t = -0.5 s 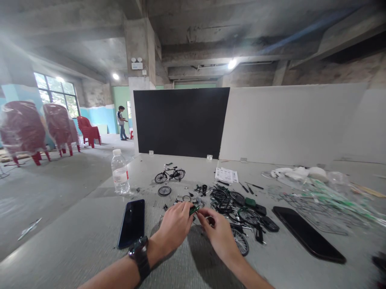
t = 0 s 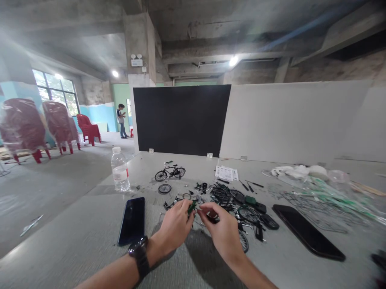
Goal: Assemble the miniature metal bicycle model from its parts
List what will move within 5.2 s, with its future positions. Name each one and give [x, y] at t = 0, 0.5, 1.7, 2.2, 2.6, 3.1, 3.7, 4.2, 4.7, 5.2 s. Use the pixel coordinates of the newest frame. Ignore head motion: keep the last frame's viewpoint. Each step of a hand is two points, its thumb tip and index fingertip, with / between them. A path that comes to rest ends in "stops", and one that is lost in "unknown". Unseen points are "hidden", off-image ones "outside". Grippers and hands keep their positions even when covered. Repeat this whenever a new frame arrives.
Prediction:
green miniature bicycle frame: [192, 207] [190, 209] [190, 215] [190, 215] [190, 213] [190, 213] [190, 213] [188, 209] stops
left hand: [192, 210]/[193, 208] [192, 210]/[194, 210] [201, 215]/[198, 216] [202, 215]/[198, 217] [202, 212]/[199, 215] [202, 211]/[199, 215] [202, 210]/[199, 215] [199, 208]/[195, 208] [196, 208]/[193, 209] [195, 208]/[192, 208]
right hand: [198, 208]/[199, 210] [203, 208]/[200, 205] [204, 209]/[198, 199] [203, 209]/[200, 209] [204, 210]/[198, 200] [203, 210]/[198, 204] [203, 209]/[198, 205] [204, 209]/[198, 206] [204, 211]/[199, 208] [205, 212]/[199, 211]

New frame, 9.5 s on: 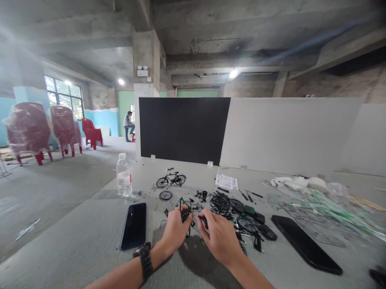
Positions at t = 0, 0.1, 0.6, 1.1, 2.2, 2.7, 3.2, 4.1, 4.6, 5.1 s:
right hand: [199, 216]/[202, 221] [200, 217]/[201, 222] [200, 218]/[201, 222] [199, 218]/[201, 223] [198, 220]/[200, 229] [199, 217]/[200, 233] [197, 213]/[195, 229] [198, 218]/[200, 222] stops

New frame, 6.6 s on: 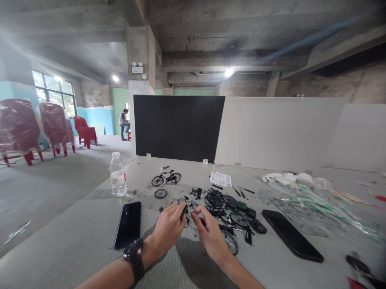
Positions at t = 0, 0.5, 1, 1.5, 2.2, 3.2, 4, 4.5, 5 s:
green miniature bicycle frame: [185, 211] [185, 212] [186, 211] [185, 212] [186, 212] hidden [178, 211] stops
small black screwdriver: [200, 218] [195, 217] [199, 219] [197, 216] [201, 219] [197, 222] [200, 220] [206, 203] hidden
right hand: [192, 212]/[194, 220] [191, 211]/[196, 219] [191, 214]/[193, 219] [190, 210]/[195, 219] [192, 212]/[195, 218] [187, 216]/[186, 218] [191, 213]/[191, 215] [203, 205]/[201, 204] [218, 206]/[214, 206]

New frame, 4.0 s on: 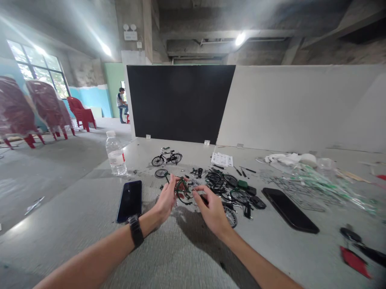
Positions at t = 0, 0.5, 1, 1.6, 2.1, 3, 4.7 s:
small black screwdriver: [202, 197] [208, 182] hidden hidden hidden hidden hidden
green miniature pannier bag: [251, 190] [251, 190] hidden hidden hidden hidden [198, 225]
black miniature pannier bag: [255, 201] [255, 201] hidden hidden hidden hidden [245, 190]
left hand: [174, 173]/[186, 181] [172, 174]/[179, 183] [174, 176]/[181, 185] [175, 177]/[182, 187] [176, 177]/[183, 188] [176, 177]/[183, 187] [205, 228]/[206, 223]
right hand: [193, 191]/[193, 193] [205, 184]/[203, 183] [220, 184]/[216, 184] [241, 193]/[236, 191] [252, 193]/[244, 189] [253, 193]/[249, 190] [240, 192]/[244, 185]

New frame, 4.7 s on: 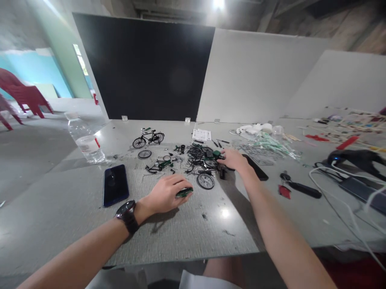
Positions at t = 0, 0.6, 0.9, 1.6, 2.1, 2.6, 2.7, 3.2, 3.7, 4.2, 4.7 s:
black miniature pannier bag: [222, 157] [212, 147] [211, 150] [198, 155] [184, 140] [160, 132] stops
right hand: [218, 159]/[221, 153] [214, 142]/[209, 140] [209, 144]/[211, 145] [194, 158]/[194, 153] [181, 141]/[181, 138] [163, 133]/[160, 130] [162, 132]/[160, 130] [161, 134]/[159, 131] [163, 133]/[162, 129] [164, 137]/[161, 130] [169, 141]/[168, 139]

